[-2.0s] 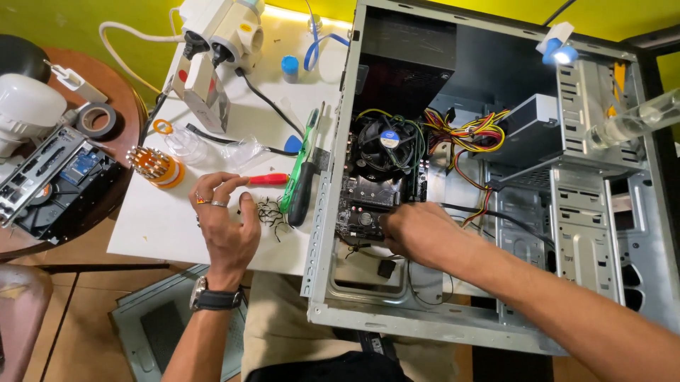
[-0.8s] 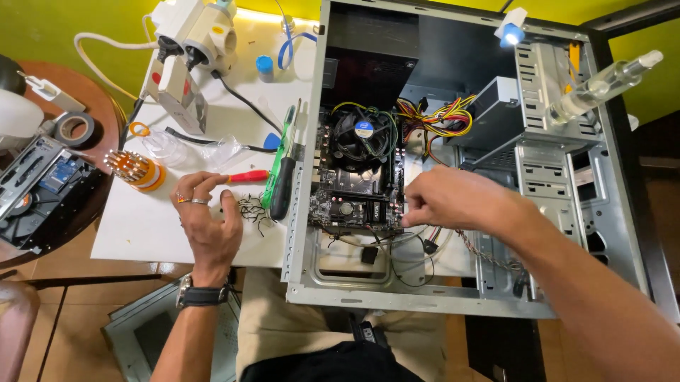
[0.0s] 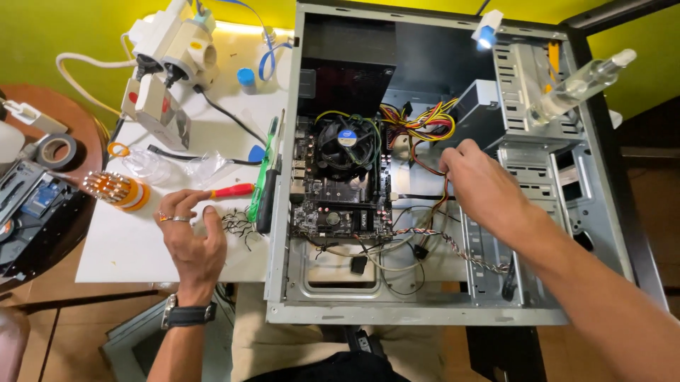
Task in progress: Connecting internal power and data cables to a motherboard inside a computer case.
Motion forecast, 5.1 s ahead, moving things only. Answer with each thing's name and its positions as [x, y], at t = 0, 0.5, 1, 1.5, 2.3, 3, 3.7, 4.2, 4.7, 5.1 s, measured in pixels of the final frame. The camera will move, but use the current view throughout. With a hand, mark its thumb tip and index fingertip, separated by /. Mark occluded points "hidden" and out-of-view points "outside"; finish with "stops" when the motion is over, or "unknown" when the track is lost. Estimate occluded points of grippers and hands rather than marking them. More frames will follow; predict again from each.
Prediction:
yellow, red and black power cable bundle: [421, 127] [420, 126] [422, 127] [451, 127] [426, 124] [432, 126] [430, 129] [430, 125] [434, 124] [437, 124]
left hand: [207, 208]/[211, 196] [213, 206]/[217, 193] [341, 124]/[350, 117] [481, 149]/[440, 124] [413, 107]/[411, 94] [419, 125]/[425, 116] [415, 146]/[417, 147] [418, 139]/[407, 128] [425, 137]/[416, 131] [427, 137]/[423, 131]
right hand: [450, 177]/[450, 172] [452, 191]/[418, 172] [436, 177]/[431, 171] [455, 112]/[455, 96] [423, 201]/[426, 205] [425, 209]/[422, 202] [418, 186]/[416, 175] [377, 260]/[379, 258] [377, 262]/[378, 256] [366, 261]/[362, 262]

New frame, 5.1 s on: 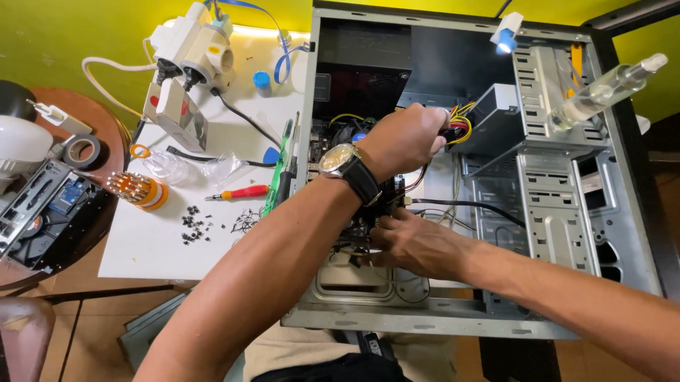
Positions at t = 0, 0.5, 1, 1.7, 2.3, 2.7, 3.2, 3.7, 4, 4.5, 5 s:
yellow, red and black power cable bundle: [454, 126] [454, 127] [452, 128] [452, 127] [464, 124] [463, 129] [460, 137] [428, 159] [411, 175] [407, 183] [439, 173]
left hand: [443, 140]/[440, 134] [442, 142]/[439, 136] [442, 143]/[432, 132] [442, 116]/[451, 104] [451, 141]/[453, 139] [435, 135]/[452, 117] [425, 208]/[448, 159] [405, 248]/[414, 224] [401, 251]/[413, 231] [405, 251]/[408, 240] [424, 200]/[434, 191]
right hand: [380, 263]/[376, 265] [380, 261]/[374, 263] [394, 240]/[394, 240] [453, 152]/[459, 124] [483, 130]/[481, 122] [488, 131]/[483, 150] [463, 163]/[467, 110] [423, 246]/[425, 240] [410, 267]/[412, 228] [408, 263]/[413, 236] [425, 253]/[435, 185]

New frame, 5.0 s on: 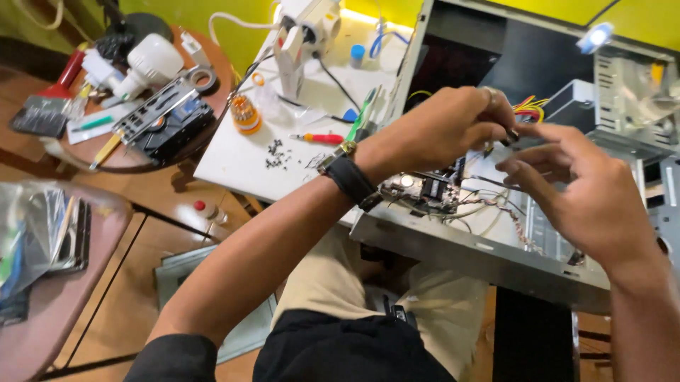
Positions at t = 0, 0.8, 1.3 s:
yellow, red and black power cable bundle: [526, 112] [534, 105] [541, 129]
left hand: [508, 133]/[516, 132] [571, 38]/[545, 86] [566, 85]/[562, 111]
right hand: [503, 172]/[516, 129] [532, 140]/[532, 139] [531, 160]/[524, 165]

